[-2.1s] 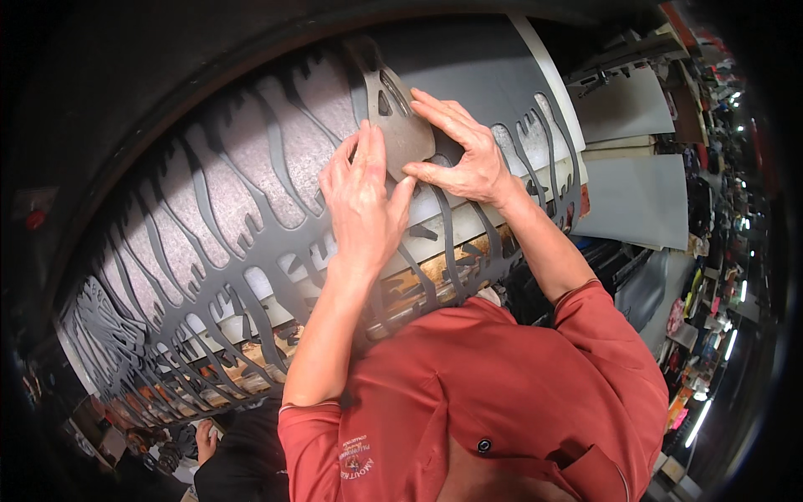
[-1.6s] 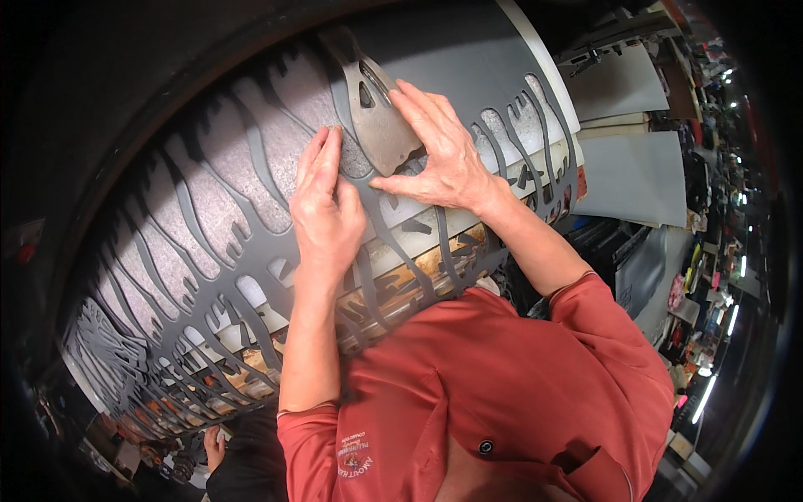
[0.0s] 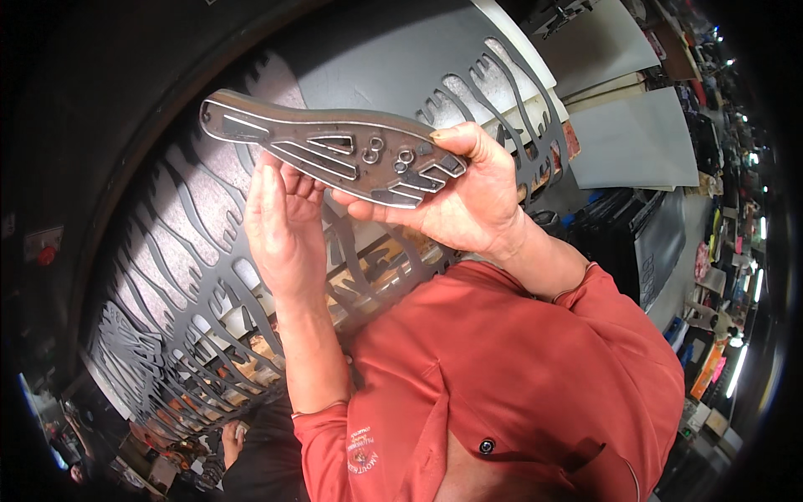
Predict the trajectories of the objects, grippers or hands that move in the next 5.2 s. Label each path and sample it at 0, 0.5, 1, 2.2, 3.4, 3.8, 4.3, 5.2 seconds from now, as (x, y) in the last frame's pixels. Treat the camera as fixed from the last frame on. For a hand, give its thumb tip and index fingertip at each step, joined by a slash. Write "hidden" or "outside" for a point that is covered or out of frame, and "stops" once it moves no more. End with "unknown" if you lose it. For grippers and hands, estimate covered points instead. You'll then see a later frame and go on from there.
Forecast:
metal cutting die: (339, 148) (374, 116) (405, 86) (332, 89) (332, 100) (340, 107) hidden hidden
grey sheet with cutouts: (245, 251) (245, 251) (245, 251) (245, 251) (245, 251) (276, 231) (289, 275) (273, 318)
sliding press table with white cutting board: (257, 279) (257, 279) (257, 279) (257, 279) (257, 279) (297, 265) (302, 288) (268, 322)
left hand: (264, 173)/(286, 129) (335, 157)/(321, 129) (351, 165)/(338, 149) (303, 134)/(294, 127) (296, 158)/(297, 156) (381, 263)/(379, 262) (366, 252)/(361, 245) (400, 222)/(386, 228)
right hand: (441, 121)/(353, 134) (462, 108)/(386, 110) (474, 89)/(426, 84) (350, 147)/(348, 80) (354, 148)/(357, 84) (382, 131)/(387, 106) (415, 175)/(411, 170) (425, 193)/(421, 182)

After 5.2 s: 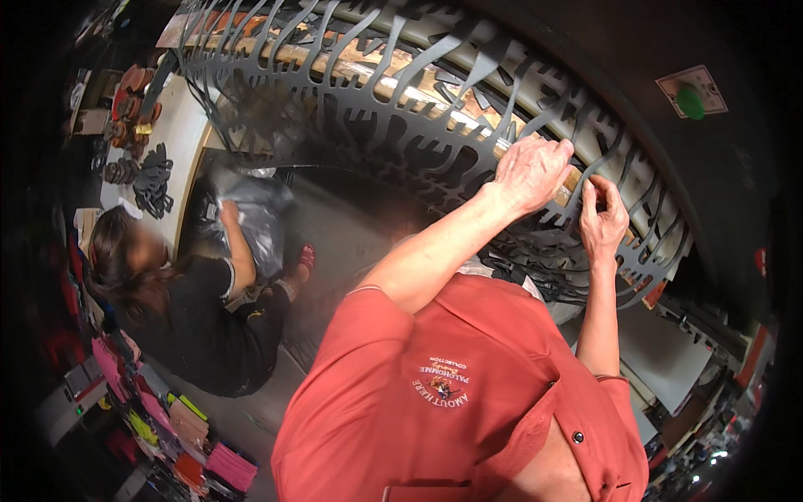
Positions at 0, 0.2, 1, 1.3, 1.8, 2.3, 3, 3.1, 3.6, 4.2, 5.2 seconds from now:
metal cutting die: hidden hidden (633, 91) (630, 92) (650, 97) (650, 120) (644, 125) (647, 126) (657, 112) (657, 112) (684, 141)
grey slotted cut piece: hidden hidden hidden hidden hidden (644, 122) (619, 99) (602, 67) (582, 59) outside hidden
grey sheet with cutouts: (420, 75) (414, 53) (469, 59) (501, 64) stops
sliding press table with white cutting board: (420, 69) (414, 48) (447, 93) (481, 83) stops
left hand: (567, 168)/(563, 155) (570, 172)/(563, 159) (552, 196)/(553, 186) (581, 119)/(588, 113) (600, 95)/(610, 81) (648, 152)/(651, 96) (610, 67)/(616, 88) (584, 28)/(596, 51) outside/(564, 15) outside (631, 148)/(639, 125)
right hand: (588, 183)/(593, 178) (599, 187)/(600, 183) (609, 92)/(640, 87) (607, 100)/(631, 84) (655, 97)/(656, 84) (671, 125)/(656, 110) (668, 134)/(648, 116) (675, 144)/(654, 121) (624, 115)/(647, 104) (608, 116)/(618, 109) (673, 173)/(692, 151)

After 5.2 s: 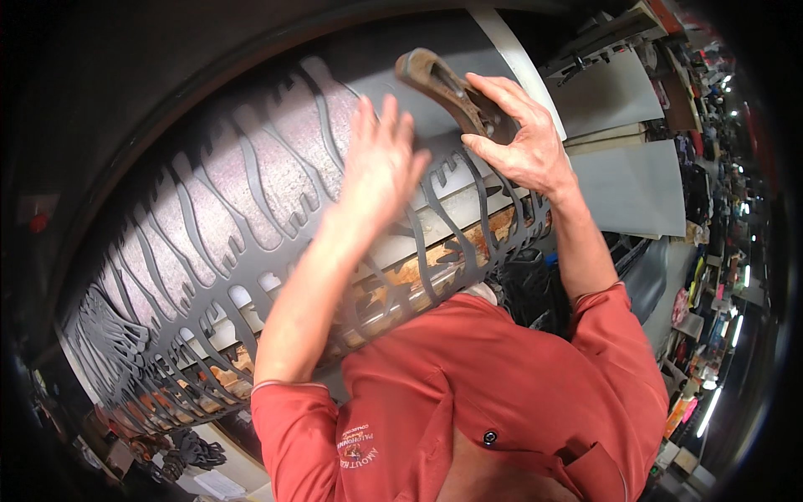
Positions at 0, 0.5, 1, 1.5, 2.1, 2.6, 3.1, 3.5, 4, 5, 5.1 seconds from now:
metal cutting die: (449, 94) (404, 96) (392, 88) (380, 88) (387, 93) (397, 106) hidden hidden hidden (394, 98) (395, 97)
grey sheet with cutouts: (286, 254) (286, 254) (286, 254) (286, 254) (286, 254) (271, 227) (277, 236) (296, 244) stops
sliding press table with white cutting board: (291, 284) (291, 284) (291, 284) (291, 284) (291, 284) (289, 263) (290, 252) (293, 254) (315, 263) (313, 277) (313, 277)
left hand: (417, 154)/(397, 118) (382, 166)/(374, 135) (391, 162)/(386, 136) (382, 157)/(379, 124) (366, 200)/(369, 180) (371, 288)/(370, 287) (364, 281)/(361, 279) (394, 253)/(376, 245) (396, 268)/(395, 260) (342, 125)/(334, 98) (343, 112)/(332, 86)
right hand: (474, 136)/(467, 80) (420, 81)/(388, 68) (386, 102)/(372, 61) (372, 101)/(365, 62) (403, 159)/(407, 99) (404, 131)/(415, 91) (407, 188)/(404, 184) (422, 231)/(421, 228) (426, 231)/(425, 230) (348, 83)/(381, 37) (347, 82)/(379, 37)

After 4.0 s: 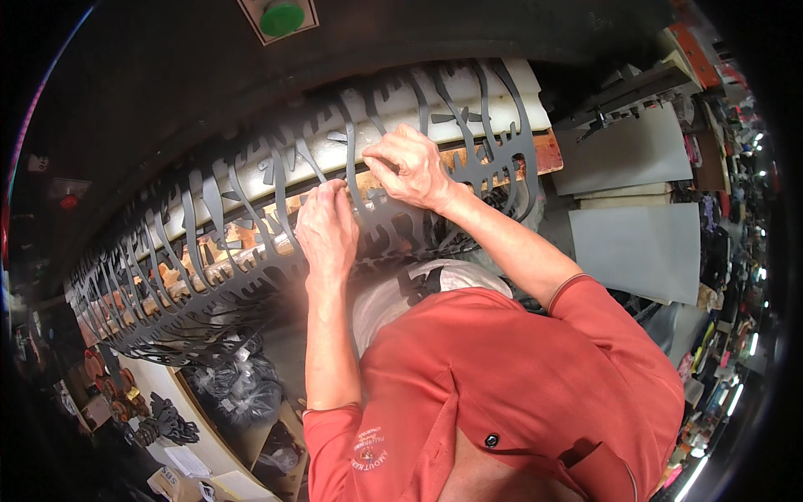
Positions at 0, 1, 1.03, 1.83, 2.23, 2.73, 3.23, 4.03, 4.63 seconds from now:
metal cutting die: hidden (375, 59) (375, 58) (403, 18) (396, 21) (405, 36) (430, 54) (393, 15) (400, 46)
grey slotted cut piece: hidden hidden hidden (395, 18) (376, 29) (288, 48) (165, 131) hidden hidden
sliding press table with white cutting board: (274, 182) (244, 147) stops
left hand: (339, 193)/(338, 184) (314, 60)/(315, 44) (318, 53)/(317, 37) (367, 31)/(372, 12) (348, 27)/(367, 28) (272, 51)/(288, 45) (155, 125)/(141, 121) (231, 83)/(227, 67) (391, 96)/(385, 62)
right hand: (373, 160)/(371, 155) (335, 42)/(376, 16) (335, 41)/(375, 15) (383, 73)/outside (372, 81)/outside (386, 96)/(420, 13) (435, 84)/(497, 24) (427, 44)/(377, 18) (409, 78)/(414, 43)

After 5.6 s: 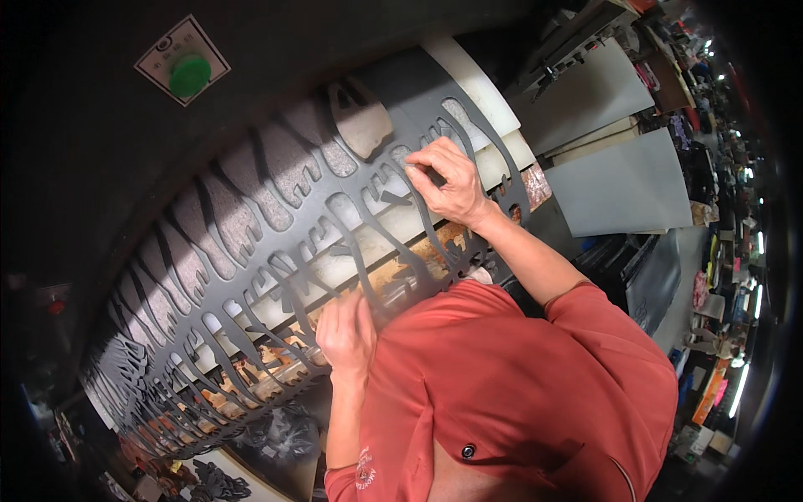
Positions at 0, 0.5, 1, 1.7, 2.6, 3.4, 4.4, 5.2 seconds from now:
metal cutting die: (359, 115) hidden hidden hidden (351, 108) (388, 67) (380, 109) (399, 116)
grey slotted cut piece: hidden hidden hidden hidden hidden (391, 80) (343, 146) (293, 165)
grey sheet with cutouts: (276, 245) (248, 270) (281, 260) stops
sliding press table with white cutting board: (295, 286) (266, 293) (275, 286) (296, 275) (316, 263) stops
left hand: (359, 302)/(355, 295) (348, 289)/(345, 283) (348, 291)/(345, 285) (399, 268)/(396, 263) (338, 155)/(329, 123) (407, 139)/(393, 109) (284, 148)/(313, 142) (280, 176)/(279, 167)
right hand: (411, 169)/(413, 162) (275, 208)/(267, 202) (410, 238)/(407, 233) (410, 250)/(402, 244) (353, 145)/(341, 109) (404, 45)/(381, 46) (409, 99)/(384, 88) (345, 191)/(352, 194)

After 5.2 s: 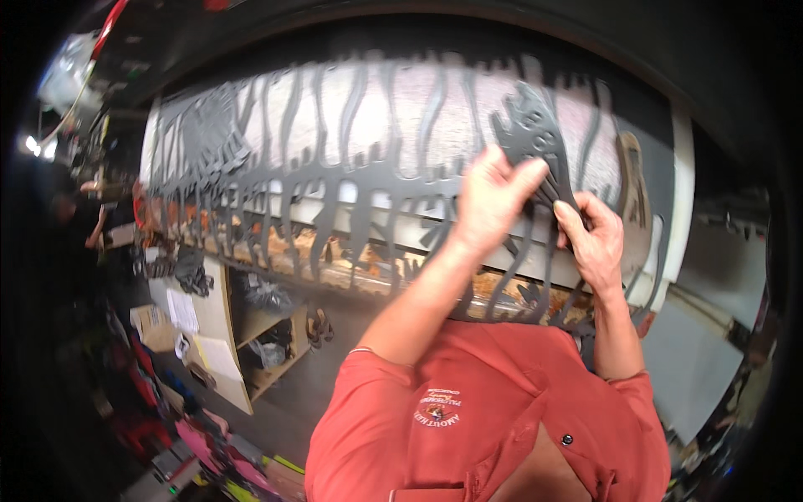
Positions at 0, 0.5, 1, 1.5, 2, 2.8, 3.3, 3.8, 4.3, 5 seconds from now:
metal cutting die: (634, 201) (631, 188) (632, 209) (644, 150) (639, 142) (635, 151) (634, 169) hidden hidden hidden
grey slotted cut piece: (537, 148) (247, 121) hidden hidden hidden hidden hidden hidden hidden hidden
grey sheet with cutouts: (376, 178) (376, 178) (376, 178) (376, 178) (376, 178) (376, 178) (446, 172) (447, 206) (483, 237) (479, 213)
sliding press table with white cutting board: (374, 216) (374, 216) (374, 216) (374, 216) (374, 216) (374, 216) (432, 212) (434, 194) (454, 207) (451, 197)
left hand: (527, 151)/(525, 139) (234, 99)/(219, 100) (397, 95)/(394, 73) (601, 225)/(612, 200) (584, 225)/(599, 207) (556, 252)/(568, 240) (504, 277)/(503, 279) (510, 265)/(502, 269) (538, 293)/(542, 287) (537, 290)/(541, 285)
right hand: (553, 206)/(552, 211) (621, 215)/(653, 190) (647, 226)/(644, 185) (627, 170)/(656, 140) (624, 172)/(644, 139) (614, 206)/(642, 170) (627, 193)/(648, 173) (517, 163)/(523, 147) (556, 273)/(560, 270) (605, 266)/(604, 259)

